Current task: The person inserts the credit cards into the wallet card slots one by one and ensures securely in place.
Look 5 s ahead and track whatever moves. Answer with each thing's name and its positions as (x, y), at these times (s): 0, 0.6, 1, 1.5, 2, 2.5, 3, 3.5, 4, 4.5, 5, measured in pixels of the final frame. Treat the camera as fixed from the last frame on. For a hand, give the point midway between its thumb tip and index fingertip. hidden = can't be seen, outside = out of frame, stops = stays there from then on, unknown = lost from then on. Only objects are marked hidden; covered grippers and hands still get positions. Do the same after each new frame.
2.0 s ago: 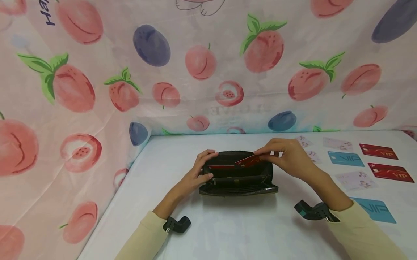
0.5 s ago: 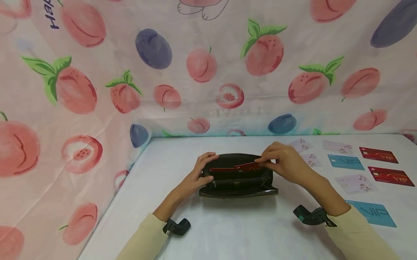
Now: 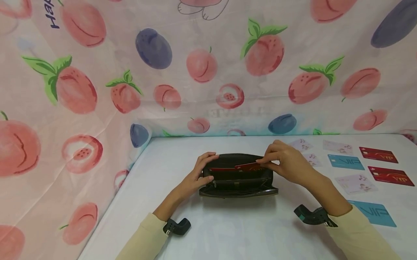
right hand: (262, 165) (262, 164) (262, 166) (263, 167) (261, 167) (260, 168) (261, 169) (261, 169) (267, 165) (294, 152) (307, 155)

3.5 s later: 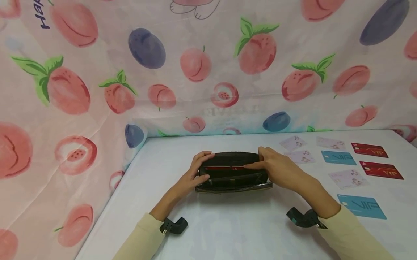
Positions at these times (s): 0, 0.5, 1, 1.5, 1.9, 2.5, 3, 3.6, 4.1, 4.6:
pale pink patterned card: (300, 157) (300, 157) (300, 157) (300, 157) (297, 156) (298, 157) (299, 156) (301, 156) (300, 157) (295, 149)
right hand: (256, 166) (261, 162) (288, 149) (301, 152) (302, 155) (301, 158) (303, 157) (304, 157) (309, 155) (307, 145)

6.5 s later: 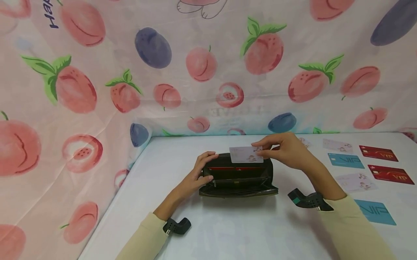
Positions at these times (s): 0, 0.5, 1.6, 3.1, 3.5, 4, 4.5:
pale pink patterned card: (246, 155) (241, 159) (228, 161) (220, 163) stops
right hand: (255, 150) (249, 154) (235, 157) (228, 161) stops

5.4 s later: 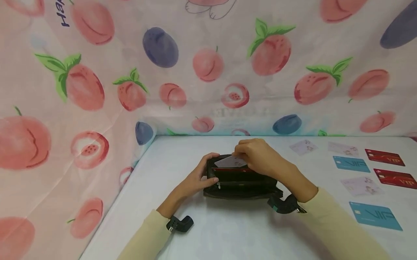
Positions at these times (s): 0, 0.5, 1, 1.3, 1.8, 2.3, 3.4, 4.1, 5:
pale pink patterned card: (230, 162) (224, 164) (224, 164) (224, 164) (225, 164) (224, 164) (224, 166) stops
left hand: (219, 167) (219, 167) (219, 166) (219, 167) (221, 165) (220, 166) (220, 170) (217, 158) (214, 162)
right hand: (236, 157) (230, 159) (230, 159) (231, 159) (232, 159) (234, 160) (233, 162) (233, 162) (236, 166)

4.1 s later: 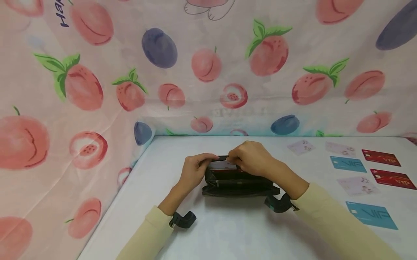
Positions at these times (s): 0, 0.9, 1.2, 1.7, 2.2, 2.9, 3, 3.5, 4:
pale pink patterned card: (223, 165) (222, 168) (222, 172) (222, 167) (236, 160) (227, 163) (226, 163) (220, 165) (219, 165)
left hand: (216, 158) (212, 162) (213, 168) (212, 167) (214, 167) (214, 166) (213, 166) (211, 165) (210, 164)
right hand: (231, 162) (235, 166) (235, 172) (237, 163) (247, 156) (238, 159) (235, 161) (229, 162) (227, 161)

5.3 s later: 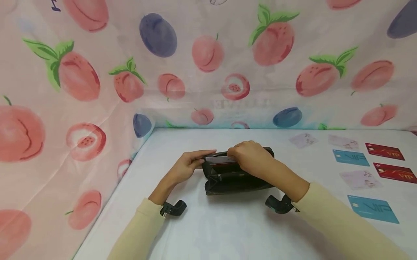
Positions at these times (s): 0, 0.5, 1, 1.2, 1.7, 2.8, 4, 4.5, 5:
blue VIP card: (373, 209) (373, 209) (373, 209) (373, 209) (373, 209) (373, 209) hidden (368, 187) (330, 164)
left hand: (212, 156) (210, 155) (210, 157) (210, 157) (224, 161) stops
right hand: (232, 159) (230, 158) (223, 161) (225, 161) (243, 161) (370, 194) unknown

